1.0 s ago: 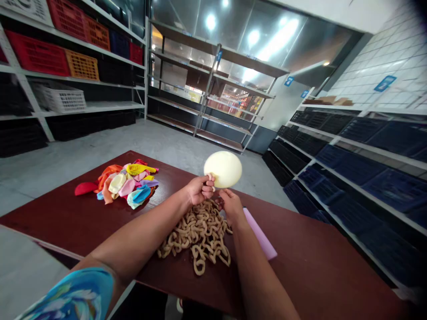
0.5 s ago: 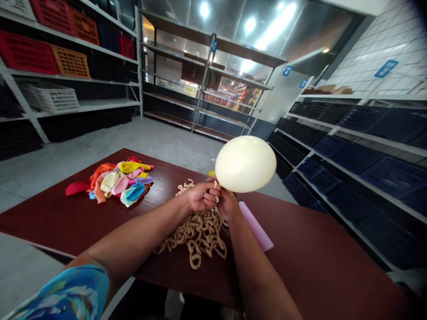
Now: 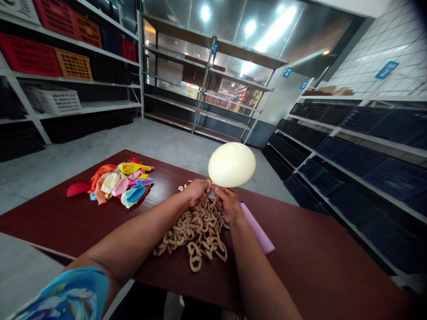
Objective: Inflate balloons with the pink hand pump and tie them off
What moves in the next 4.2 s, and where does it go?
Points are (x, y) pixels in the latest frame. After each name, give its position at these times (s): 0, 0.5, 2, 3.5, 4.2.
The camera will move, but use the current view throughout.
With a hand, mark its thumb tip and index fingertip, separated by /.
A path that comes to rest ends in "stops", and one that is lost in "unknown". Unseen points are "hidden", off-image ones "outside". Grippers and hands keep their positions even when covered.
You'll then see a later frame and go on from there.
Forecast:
cream balloon: (232, 165) (223, 172) (224, 161) stops
tan elastic band: (211, 185) (212, 187) (219, 185) (216, 189) (225, 191)
left hand: (212, 182)/(211, 188) (209, 181)/(209, 190) (219, 185)/(218, 192) (217, 181)/(219, 188) (226, 191)/(221, 199)
right hand: (216, 188)/(217, 193) (214, 190)/(213, 190) (223, 186)/(223, 188) (220, 187)/(221, 188) (234, 183)/(232, 187)

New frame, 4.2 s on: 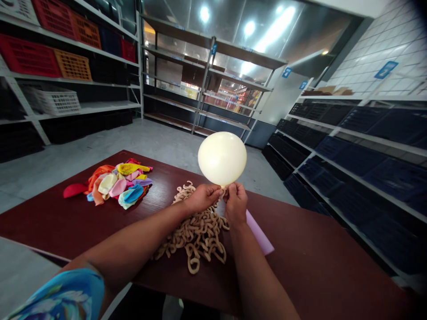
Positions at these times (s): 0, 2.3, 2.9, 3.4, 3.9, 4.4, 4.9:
yellow printed balloon: (129, 169) hidden (178, 169) (210, 196) (211, 183) (188, 171) (162, 172)
pink hand pump: (258, 232) (258, 232) (258, 232) (258, 232) (258, 232) (242, 219) (232, 208)
left hand: (225, 191)/(220, 200) (147, 167)/(145, 166) (187, 159)/(187, 158) (217, 191)/(216, 188) (204, 173)/(219, 200) (202, 175)/(206, 172) (181, 165)/(181, 166)
right hand: (232, 183)/(231, 188) (218, 191)/(214, 188) (216, 190)/(214, 186) (218, 188)/(216, 185) (216, 186)/(217, 183) (226, 207)/(226, 197) (230, 217)/(235, 202)

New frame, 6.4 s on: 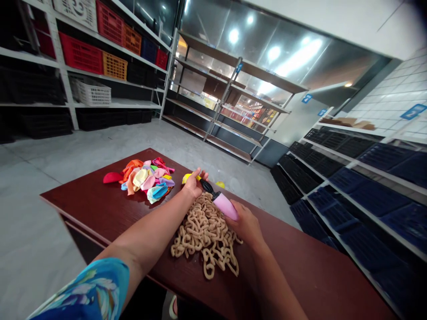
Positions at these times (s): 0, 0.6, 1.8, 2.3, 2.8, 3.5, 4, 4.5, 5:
yellow printed balloon: (187, 179) (194, 179) (171, 159) (183, 158) (173, 158) (174, 160) (184, 162) (169, 159) (183, 163)
pink hand pump: (225, 205) (227, 208) (235, 208) (229, 205) (236, 209) (234, 206) (232, 206) (236, 209) (228, 205)
left hand: (201, 168)/(201, 171) (209, 176)/(209, 173) (187, 157)/(188, 169) (203, 160)/(202, 176) (194, 159)/(194, 172) (195, 160)/(194, 172) (203, 164)/(204, 179) (189, 157)/(192, 170) (205, 164)/(204, 178)
right hand: (227, 217)/(229, 200) (228, 217)/(231, 201) (236, 218)/(241, 214) (228, 215)/(233, 212) (236, 219)/(241, 213) (233, 217)/(237, 211) (231, 215)/(236, 210) (236, 219)/(240, 213) (229, 215)/(234, 212)

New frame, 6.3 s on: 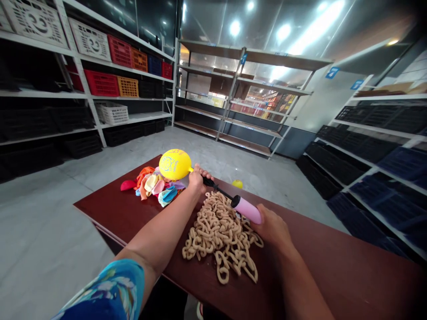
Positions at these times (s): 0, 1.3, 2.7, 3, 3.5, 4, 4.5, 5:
yellow printed balloon: (175, 164) (183, 165) (176, 162) (177, 163) (181, 165) (178, 165) (178, 165) (184, 165)
left hand: (195, 161)/(200, 173) (205, 164)/(208, 177) (201, 161)/(205, 174) (200, 162)/(205, 175) (204, 162)/(208, 175) (205, 163)/(209, 177) (200, 161)/(204, 173) (212, 166)/(214, 179)

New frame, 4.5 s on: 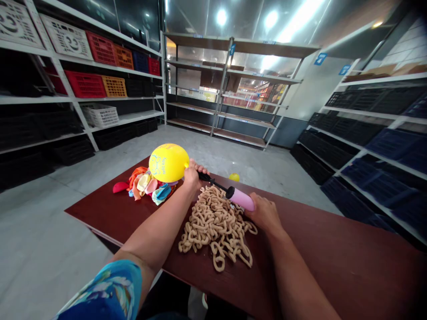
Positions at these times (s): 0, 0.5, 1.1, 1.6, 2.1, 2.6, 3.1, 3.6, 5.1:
yellow printed balloon: (169, 163) (175, 162) (164, 160) (179, 163) (170, 158) (174, 159) (180, 161) (186, 166) (250, 162)
pink hand pump: (242, 199) (236, 197) (246, 199) (236, 198) (242, 200) (242, 198) (238, 198) (242, 206) (297, 245)
left hand: (191, 157)/(196, 169) (203, 161)/(205, 174) (189, 153)/(195, 167) (205, 160)/(208, 174) (196, 157)/(201, 170) (198, 155)/(203, 169) (205, 160)/(210, 174) (211, 164)/(214, 178) (227, 184)/(226, 187)
right hand: (248, 209)/(250, 202) (242, 209)/(245, 201) (252, 209)/(254, 202) (240, 208)/(244, 202) (248, 211)/(250, 203) (247, 209)/(249, 202) (243, 209)/(245, 201) (232, 206)/(233, 186) (245, 199)/(243, 196)

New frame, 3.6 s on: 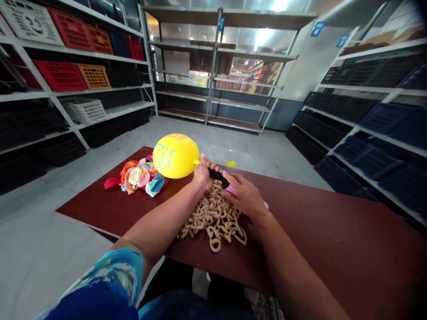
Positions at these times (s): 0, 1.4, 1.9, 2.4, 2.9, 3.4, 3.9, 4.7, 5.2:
yellow printed balloon: (176, 156) (242, 145) (278, 172) (289, 165) (278, 152) (237, 144) (199, 142) (233, 154) (237, 157)
pink hand pump: (232, 189) (285, 221) stops
tan elastic band: hidden hidden hidden hidden hidden hidden (228, 194) (246, 183) (224, 177)
left hand: (202, 152)/(206, 165) (219, 170)/(218, 173) (232, 188)/(232, 191) (242, 190)/(241, 190) (237, 177)/(236, 185) (206, 151)/(207, 157) (203, 151)/(206, 156) (222, 163)/(224, 169) (225, 167)/(223, 172)
right hand: (225, 191)/(225, 172) (237, 183)/(236, 181) unknown

